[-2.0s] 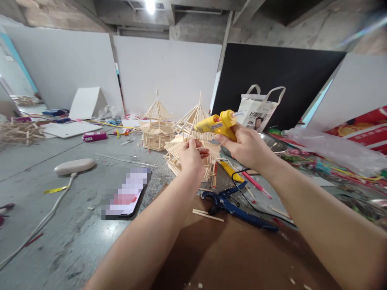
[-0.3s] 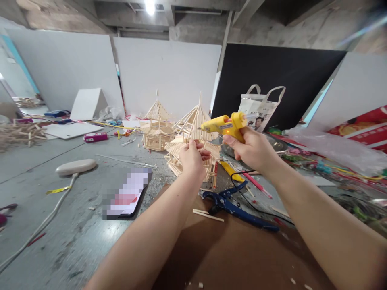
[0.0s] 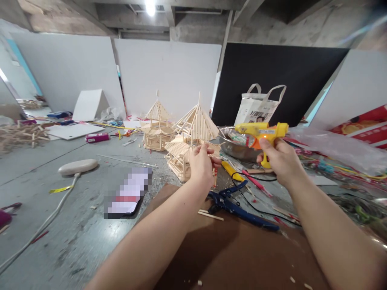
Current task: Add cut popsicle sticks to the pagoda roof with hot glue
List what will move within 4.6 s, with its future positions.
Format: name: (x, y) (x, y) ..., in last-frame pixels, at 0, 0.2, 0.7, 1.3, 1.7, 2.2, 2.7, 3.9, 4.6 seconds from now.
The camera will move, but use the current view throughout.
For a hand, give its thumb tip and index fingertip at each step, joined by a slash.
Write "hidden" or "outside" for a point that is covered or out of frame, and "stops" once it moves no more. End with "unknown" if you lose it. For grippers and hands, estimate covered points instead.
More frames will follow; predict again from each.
yellow hot glue gun: (264, 135) (280, 147) (276, 174) (274, 176) stops
blue cutting pliers: (232, 206) (232, 206) (232, 206) (232, 206) (232, 206) (232, 206) (232, 206) (227, 202) (243, 168)
short wooden stick: (204, 211) (204, 211) (204, 211) (206, 204) (208, 199) (211, 193) (212, 193) (204, 180) (203, 173)
left hand: (207, 146)/(208, 145) (209, 148)/(209, 147) (234, 162)/(238, 163) (205, 207)/(206, 209) (198, 214)/(198, 215) (213, 199)/(208, 202) (216, 199)/(211, 206) (207, 181)/(208, 184) (205, 176)/(208, 181)
right hand: (261, 139)/(258, 144) (273, 148)/(277, 154) (271, 171)/(271, 178) (243, 168)/(241, 170) (215, 205)/(212, 207) (214, 194)/(212, 196) (215, 186)/(217, 193) (237, 216)/(238, 212) (237, 179)/(241, 183)

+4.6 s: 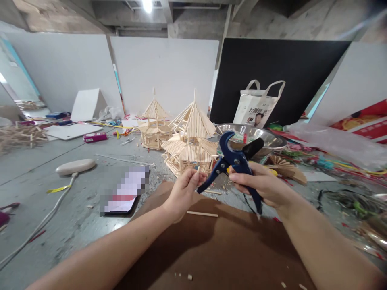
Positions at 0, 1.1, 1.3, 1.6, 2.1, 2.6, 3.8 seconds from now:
blue cutting pliers: (238, 165) (229, 169) (223, 173) (215, 179) (215, 180) (216, 180) (219, 175)
short wooden stick: (198, 171) (196, 167) (197, 168) (198, 169) (200, 171) (200, 173) (183, 141)
left hand: (199, 173)/(203, 178) (195, 170)/(197, 176) (196, 171)/(199, 177) (198, 172)/(200, 177) (201, 172)/(200, 181) (202, 174)/(203, 178) (188, 139)/(190, 139)
right hand: (231, 176)/(235, 180) (226, 178)/(222, 173) (223, 185)/(217, 175) (220, 192)/(210, 178) (219, 193)/(212, 184) (219, 192)/(213, 186) (223, 188)/(215, 180)

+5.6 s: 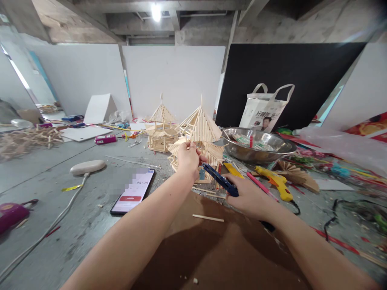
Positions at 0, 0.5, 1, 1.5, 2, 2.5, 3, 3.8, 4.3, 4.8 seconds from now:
short wooden stick: (189, 145) (189, 145) (190, 148) (206, 162) (215, 171) stops
left hand: (193, 143)/(196, 144) (193, 143)/(196, 144) (194, 145)/(197, 148) (205, 163)/(210, 169) (214, 173)/(216, 182) (212, 174)/(215, 182) (211, 173)/(214, 183) (211, 175)/(212, 183) (210, 177)/(207, 187) (211, 176)/(209, 185)
right hand: (230, 195)/(221, 188) (230, 196)/(221, 188) (235, 192)/(222, 181) (232, 189)/(222, 174) (230, 191)/(223, 180) (229, 192)/(225, 185) (230, 193)/(225, 187) (226, 193)/(223, 190) (224, 193)/(218, 184) (226, 194)/(218, 182)

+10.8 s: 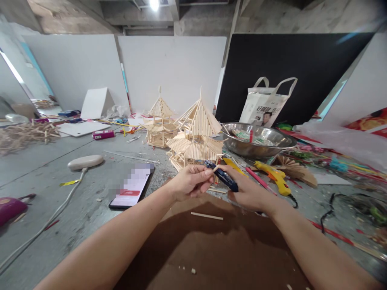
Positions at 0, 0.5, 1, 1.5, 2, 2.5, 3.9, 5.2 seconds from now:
blue cutting pliers: (225, 178) (223, 193) (231, 202) stops
short wooden stick: (215, 169) (216, 178) (216, 183) (217, 184) (217, 181) (214, 177) (215, 180) (189, 139)
left hand: (212, 172)/(211, 182) (213, 178)/(213, 187) (216, 186)/(216, 189) (218, 184)/(217, 192) (217, 181)/(217, 188) (215, 181)/(212, 187) (218, 184)/(214, 188) (192, 135)/(194, 138)
right hand: (231, 192)/(213, 170) (225, 206)/(221, 190) (216, 181)/(224, 192) (218, 179)/(226, 193) (221, 175)/(226, 189) (215, 174)/(221, 187) (215, 179)/(220, 191) (213, 178)/(212, 190)

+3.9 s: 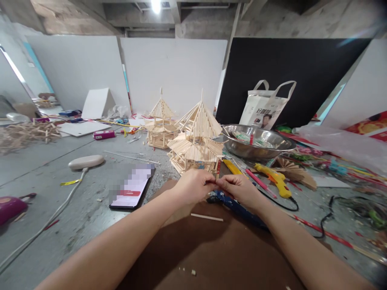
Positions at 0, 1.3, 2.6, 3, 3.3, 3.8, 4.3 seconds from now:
yellow hot glue gun: (275, 177) (275, 177) (275, 177) (275, 177) (278, 174) (281, 168) (285, 163)
short wooden stick: (216, 181) (190, 140) (190, 139) (190, 139) (191, 143) (204, 150) (194, 147)
left hand: (218, 185)/(215, 189) (193, 136)/(195, 139) (193, 135)/(194, 137) (194, 136)/(195, 138) (195, 139)/(195, 142) (207, 148)/(205, 153) (197, 148)/(198, 152)
right hand: (216, 180)/(220, 192) (214, 179)/(212, 191) (210, 185)/(215, 197) (229, 168)/(227, 175) (251, 155)/(249, 161) unknown

